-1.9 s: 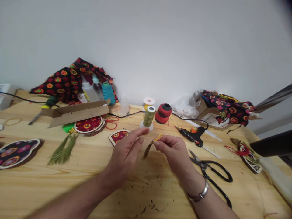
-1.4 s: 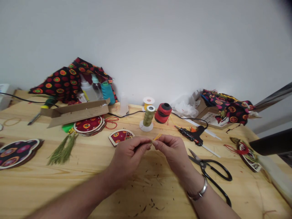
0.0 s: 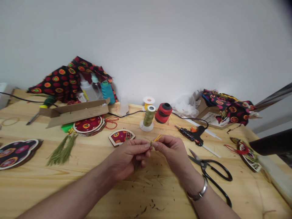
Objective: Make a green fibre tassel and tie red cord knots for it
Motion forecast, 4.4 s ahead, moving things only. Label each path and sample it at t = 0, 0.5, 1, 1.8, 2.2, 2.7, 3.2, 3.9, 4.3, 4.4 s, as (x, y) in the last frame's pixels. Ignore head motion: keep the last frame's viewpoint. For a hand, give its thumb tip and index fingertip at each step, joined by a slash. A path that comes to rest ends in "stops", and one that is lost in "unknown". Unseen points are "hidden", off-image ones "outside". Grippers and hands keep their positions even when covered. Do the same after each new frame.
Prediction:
small green tassel with yellow cord loop: (151, 145) (149, 141) (147, 138) (146, 139) (148, 141) (156, 151) (147, 138) (146, 139) (148, 142) (148, 141)
left hand: (152, 146)/(151, 149) (149, 142)/(149, 145) (147, 139)/(147, 145) (146, 140)/(146, 144) (148, 142)/(149, 146) (153, 152)/(154, 159) (145, 138)/(146, 145) (145, 139)/(146, 145) (148, 142)/(151, 146) (149, 143)/(151, 148)
right hand: (152, 144)/(154, 147) (151, 144)/(150, 142) (150, 146)/(146, 148) (151, 150)/(146, 155) (152, 149)/(147, 152) (157, 143)/(155, 147) (151, 147)/(147, 152) (152, 152)/(155, 164) (154, 150)/(149, 152) (155, 149)/(150, 150)

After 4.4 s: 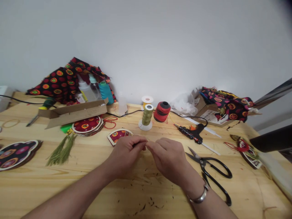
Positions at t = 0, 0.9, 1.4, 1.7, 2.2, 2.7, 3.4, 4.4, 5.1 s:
small green tassel with yellow cord loop: (146, 140) (146, 136) (145, 137) (146, 138) (145, 138) (145, 138) (146, 137) (144, 137) (137, 128)
left hand: (147, 142)/(149, 147) (145, 138)/(146, 144) (142, 139)/(144, 145) (143, 139)/(145, 146) (143, 140)/(145, 145) (147, 146)/(151, 151) (143, 138)/(144, 145) (143, 138)/(146, 142) (138, 130)/(138, 131)
right hand: (153, 147)/(148, 148) (152, 142)/(148, 147) (150, 145)/(144, 148) (150, 147)/(145, 152) (151, 151)/(150, 158) (156, 146)/(152, 147) (150, 145)/(147, 152) (149, 148)/(147, 154) (160, 141)/(153, 139)

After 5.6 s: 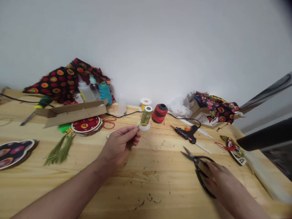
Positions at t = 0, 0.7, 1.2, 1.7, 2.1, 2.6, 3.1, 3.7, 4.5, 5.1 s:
small green tassel with yellow cord loop: (138, 128) (137, 129) (137, 130) (136, 130) (139, 131) (143, 138) (150, 148) (144, 137) stops
large black scissors: (201, 165) (169, 157) (159, 152) (196, 157) stops
left hand: (139, 131)/(139, 131) (139, 130)/(139, 131) (140, 130)/(139, 132) (140, 131)/(139, 132) (141, 134)/(141, 135) (145, 138)/(146, 141) (150, 148)/(149, 154) (144, 137)/(145, 142) (144, 137)/(146, 137) (144, 136)/(146, 138)
right hand: (206, 172)/(199, 162) (169, 165)/(169, 153) (159, 158)/(163, 153) (201, 161)/(200, 163) (146, 148)/(141, 139) (149, 144)/(147, 148) (150, 141)/(151, 145) (148, 141)/(147, 144) (147, 144)/(147, 148) (145, 146)/(145, 149)

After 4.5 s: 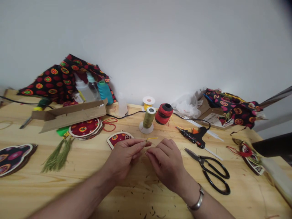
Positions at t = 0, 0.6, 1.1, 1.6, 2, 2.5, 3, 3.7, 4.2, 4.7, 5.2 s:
left hand: (147, 142)/(149, 142) (147, 142)/(149, 143) (147, 144)/(149, 144) (145, 147)/(149, 146) (146, 148)/(150, 147) (147, 146)/(149, 147) (147, 146)/(148, 148) (148, 145)/(149, 145) (149, 148)/(151, 148) (146, 143)/(148, 145) (149, 147)/(148, 150)
right hand: (150, 152)/(150, 155) (148, 154)/(147, 156) (154, 150)/(152, 151) (151, 151)/(149, 152) (152, 150)/(149, 152) (152, 150)/(150, 151) (153, 154)/(145, 154) (154, 147)/(150, 147) (153, 147)/(152, 149) (159, 142)/(158, 144) (157, 150)/(150, 154)

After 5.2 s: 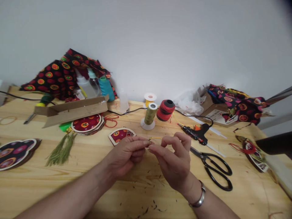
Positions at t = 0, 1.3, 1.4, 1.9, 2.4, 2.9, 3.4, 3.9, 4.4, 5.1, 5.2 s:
left hand: (150, 142)/(150, 145) (151, 141)/(152, 143) (151, 141)/(152, 142) (151, 142)/(152, 143) (151, 143)/(153, 144) (151, 145)/(154, 146) (151, 148)/(157, 148) (150, 149)/(159, 148) (152, 149)/(158, 150) (150, 145)/(154, 146) (149, 146)/(155, 146)

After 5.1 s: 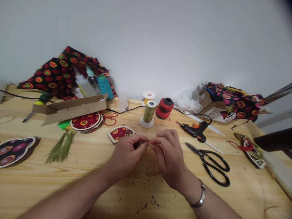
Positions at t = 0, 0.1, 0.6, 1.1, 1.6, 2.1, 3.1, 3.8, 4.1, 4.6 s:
small green tassel with yellow cord loop: (149, 142) hidden hidden hidden (149, 138) stops
left hand: (148, 142)/(153, 143) (148, 143)/(154, 143) (146, 145)/(154, 144) (148, 143)/(153, 145) (149, 139)/(150, 141) (147, 137)/(149, 139) (148, 137)/(151, 137) stops
right hand: (156, 142)/(150, 146) (155, 142)/(150, 144) (154, 143)/(150, 147) (154, 146)/(149, 150) (150, 157)/(146, 162) (139, 176)/(144, 176) (143, 150)/(145, 157) (144, 147)/(142, 148) (142, 151)/(143, 157) (142, 151)/(143, 158)

